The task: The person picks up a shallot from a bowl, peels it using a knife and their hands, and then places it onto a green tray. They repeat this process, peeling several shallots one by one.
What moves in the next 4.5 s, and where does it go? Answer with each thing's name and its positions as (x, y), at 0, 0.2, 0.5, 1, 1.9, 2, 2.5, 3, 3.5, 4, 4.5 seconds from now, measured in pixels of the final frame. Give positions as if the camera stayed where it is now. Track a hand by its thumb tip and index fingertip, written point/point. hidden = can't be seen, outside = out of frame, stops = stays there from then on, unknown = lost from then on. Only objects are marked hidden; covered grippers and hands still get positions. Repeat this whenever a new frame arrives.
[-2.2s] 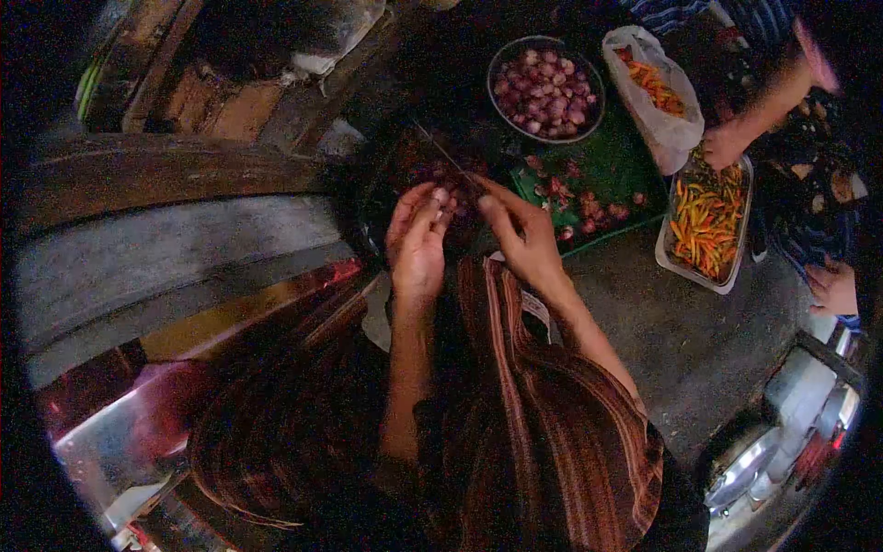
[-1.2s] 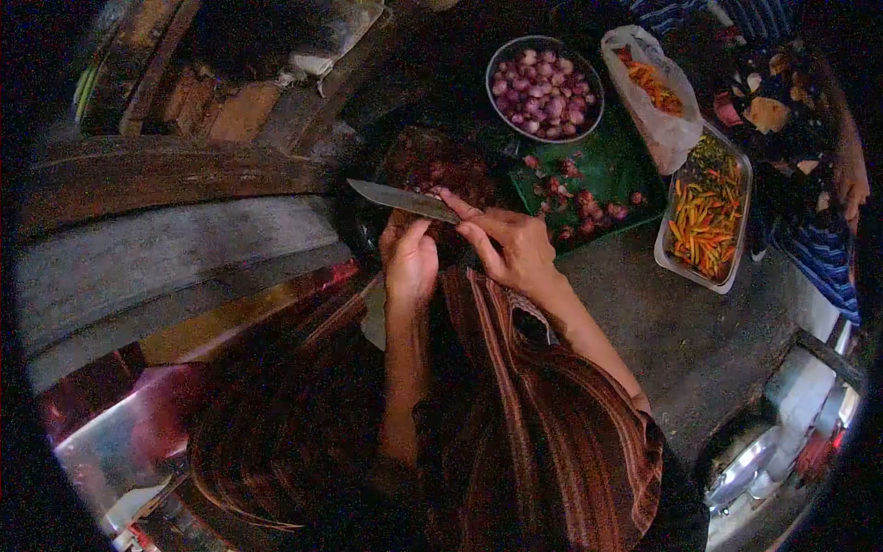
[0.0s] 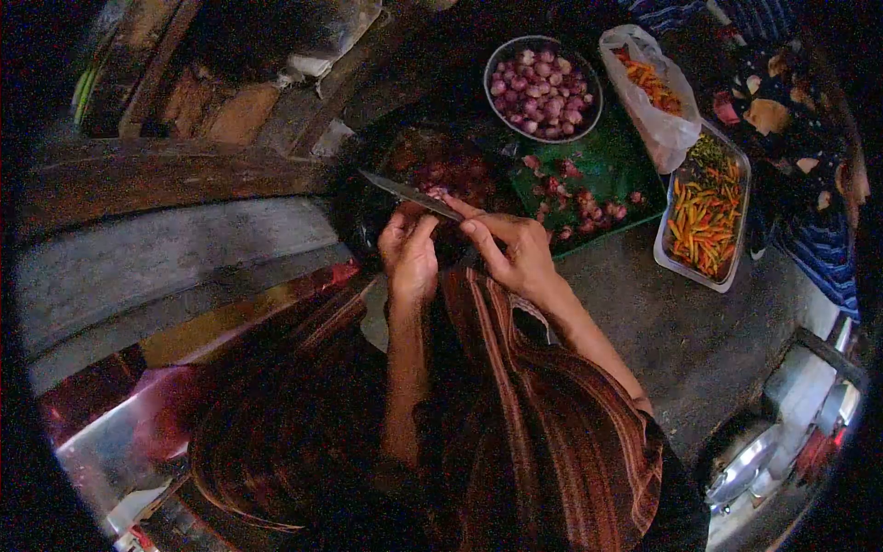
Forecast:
kitchen knife: (418, 197) (428, 174) (444, 171) (419, 200) (443, 170) (435, 179) (418, 206) (442, 180) (421, 205) (446, 180) (468, 181)
small pale purple shallot: (430, 210) (443, 207) (442, 205) (433, 201) (442, 209) (441, 209) (432, 218) (442, 214) (431, 217) (442, 212) (409, 182)
left hand: (433, 210)/(428, 194) (437, 210)/(435, 195) (433, 206)/(434, 194) (426, 211)/(426, 194) (429, 211)/(436, 197) (428, 212)/(434, 197) (426, 216)/(424, 199) (433, 216)/(434, 203) (431, 212)/(426, 198) (431, 213)/(435, 201) (393, 190)/(398, 179)
right hand: (472, 229)/(462, 211) (484, 212)/(468, 196) (489, 208)/(480, 187) (464, 232)/(461, 195) (489, 205)/(477, 189) (484, 212)/(476, 189) (470, 233)/(460, 204) (486, 215)/(475, 206) (471, 234)/(461, 208) (489, 211)/(476, 198) (490, 222)/(500, 199)

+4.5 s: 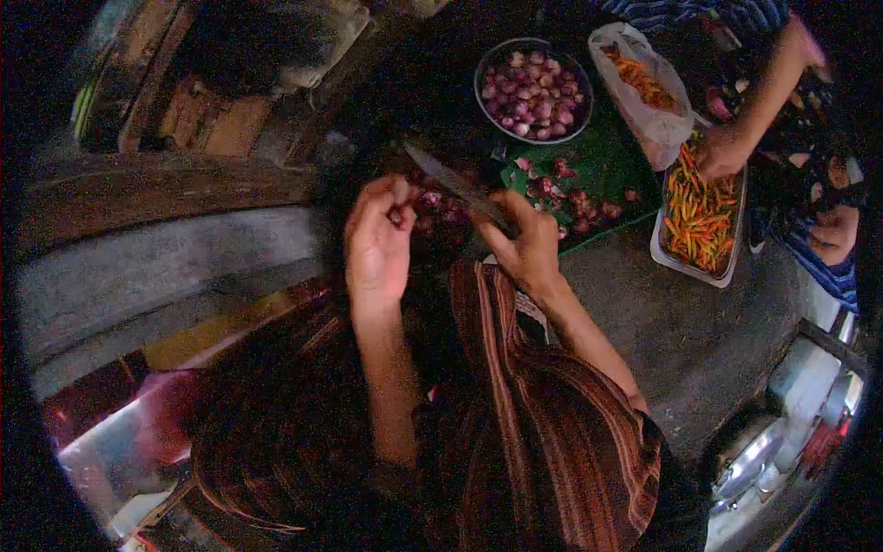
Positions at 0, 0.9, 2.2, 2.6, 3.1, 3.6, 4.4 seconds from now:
kitchen knife: (459, 185) (503, 135) (423, 168) (460, 149) (439, 150) (470, 144) (415, 176)
small purple shallot: (397, 215) hidden (429, 207) (455, 190) (450, 185) (457, 186) (424, 197)
left hand: (384, 196)/(390, 185) (464, 151)/(462, 136) (451, 204)/(442, 189) (452, 199)/(449, 189) (447, 194)/(444, 183) (448, 195)/(444, 181) (420, 200)/(416, 183)
right hand: (482, 225)/(491, 201) (523, 197)/(511, 165) (473, 212)/(465, 186) (496, 190)/(487, 221) (484, 198)/(468, 196) (494, 190)/(474, 196) (461, 210)/(463, 176)

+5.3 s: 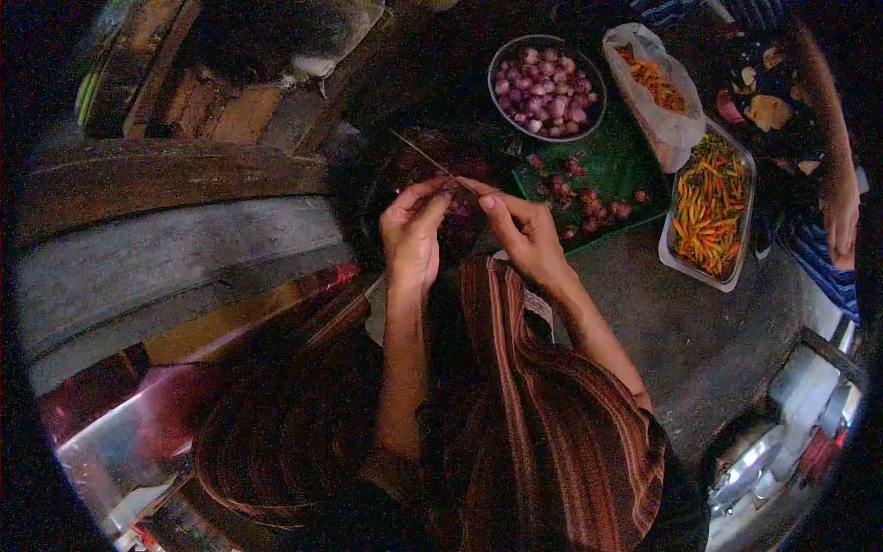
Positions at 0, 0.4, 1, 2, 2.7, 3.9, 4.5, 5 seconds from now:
kitchen knife: (436, 164) (436, 168) (450, 156) (686, 185) (590, 174) (452, 149) (455, 150) (437, 164)
reddish purple shallot: hidden hidden hidden (592, 186) (580, 194) (452, 192) (453, 193) (434, 194)
left hand: (444, 195)/(442, 181) (444, 193)/(436, 180) (427, 187)/(423, 171) (583, 186)/(593, 176) (570, 210)/(569, 186) (454, 202)/(443, 181) (444, 199)/(442, 176) (423, 200)/(418, 182)
right hand: (483, 204)/(470, 196) (485, 203)/(472, 192) (491, 197)/(488, 183) (651, 226)/(649, 215) (607, 225)/(598, 197) (489, 198)/(474, 188) (492, 182)/(477, 196) (484, 199)/(480, 172)

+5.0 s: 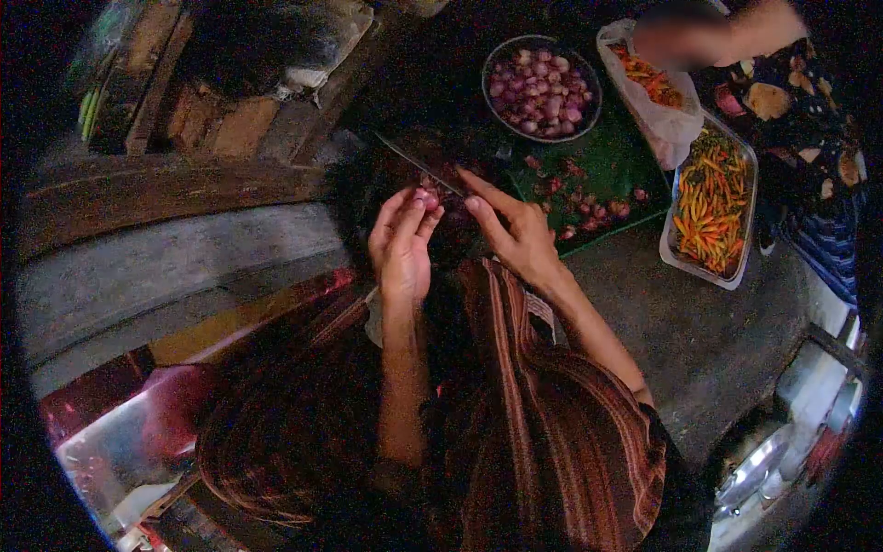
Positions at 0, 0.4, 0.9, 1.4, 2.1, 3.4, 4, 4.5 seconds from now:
kitchen knife: (428, 170) (412, 190) (411, 191) (429, 168) (442, 168) (435, 161) (418, 177) (408, 200)
reddish purple shallot: (426, 199) (429, 199) (431, 202) (446, 207) (440, 205) (437, 203) (426, 204) (426, 207)
left hand: (416, 205)/(411, 187) (422, 210)/(416, 196) (424, 212)/(421, 198) (439, 212)/(437, 201) (448, 210)/(442, 196) (442, 207)/(442, 195) (428, 207)/(424, 191) (429, 211)/(425, 195)
right hand: (475, 203)/(471, 176) (462, 221)/(451, 187) (457, 225)/(449, 196) (472, 213)/(464, 206) (479, 199)/(479, 229) (474, 199)/(467, 202) (475, 208)/(469, 183) (460, 229)/(449, 198)

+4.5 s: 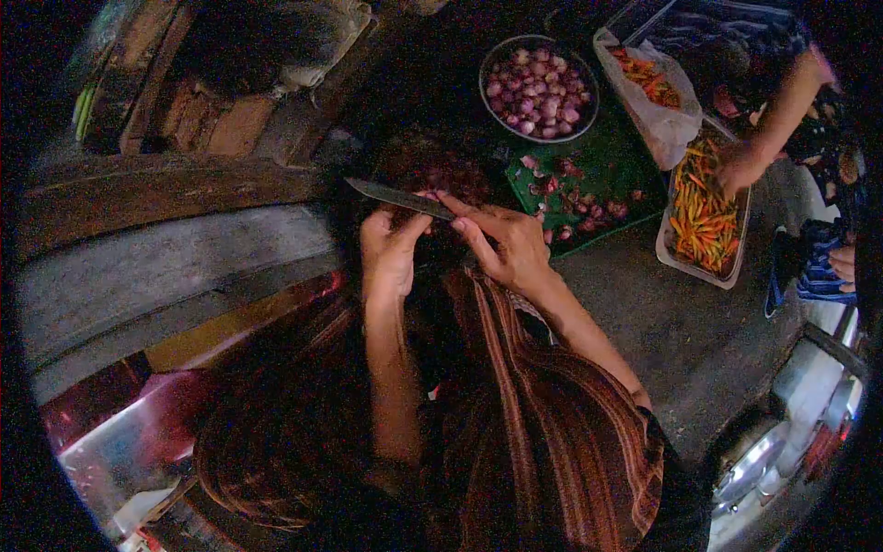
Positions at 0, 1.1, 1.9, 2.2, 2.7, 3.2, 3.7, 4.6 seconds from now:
kitchen knife: (408, 200) (431, 170) (411, 197) (423, 180) (445, 165) (442, 178) (406, 197) (441, 166)
right hand: (460, 229)/(449, 198) (476, 210)/(459, 195) (465, 227)/(454, 195) (475, 215)/(463, 203) (489, 198)/(478, 186) (482, 211)/(487, 192) (455, 227)/(452, 184) (475, 207)/(462, 207)

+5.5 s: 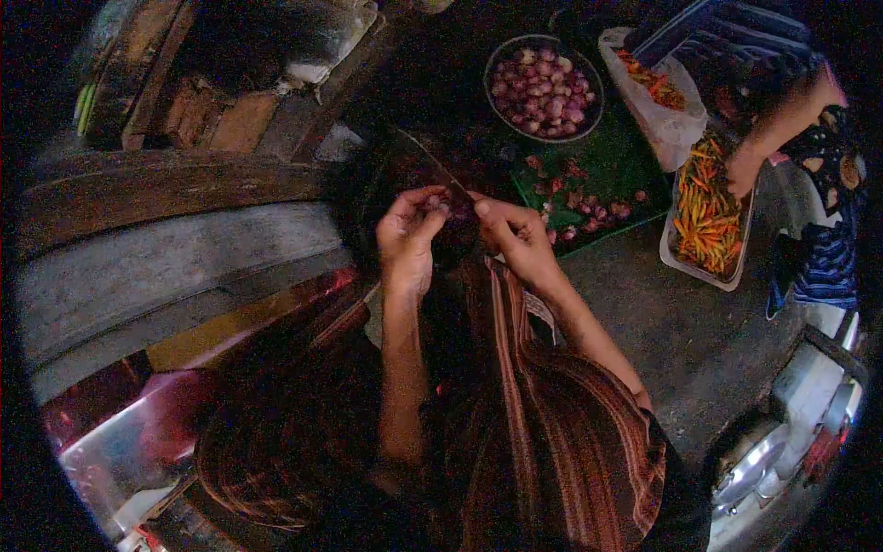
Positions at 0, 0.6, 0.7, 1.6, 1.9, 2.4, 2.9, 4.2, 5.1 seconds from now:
kitchen knife: (441, 167) (456, 156) (442, 170) (434, 172) (439, 167) (438, 166) (445, 151) (415, 181) (438, 181)
reddish purple shallot: (437, 206) (437, 197) (433, 197) (445, 205) (447, 203) (447, 203) (437, 200) (439, 201) (398, 197)
left hand: (446, 209)/(437, 191) (427, 202)/(427, 188) (425, 203)/(423, 188) (434, 210)/(430, 196) (437, 206)/(435, 194) (434, 208)/(434, 192) (430, 202)/(435, 182) (431, 203)/(433, 189) (386, 192)/(394, 179)
right hand: (480, 212)/(469, 207) (495, 203)/(489, 189) (482, 213)/(477, 182) (486, 208)/(479, 202) (487, 203)/(475, 191) (484, 199)/(473, 185) (490, 192)/(490, 172) (469, 215)/(459, 194) (483, 214)/(491, 189)

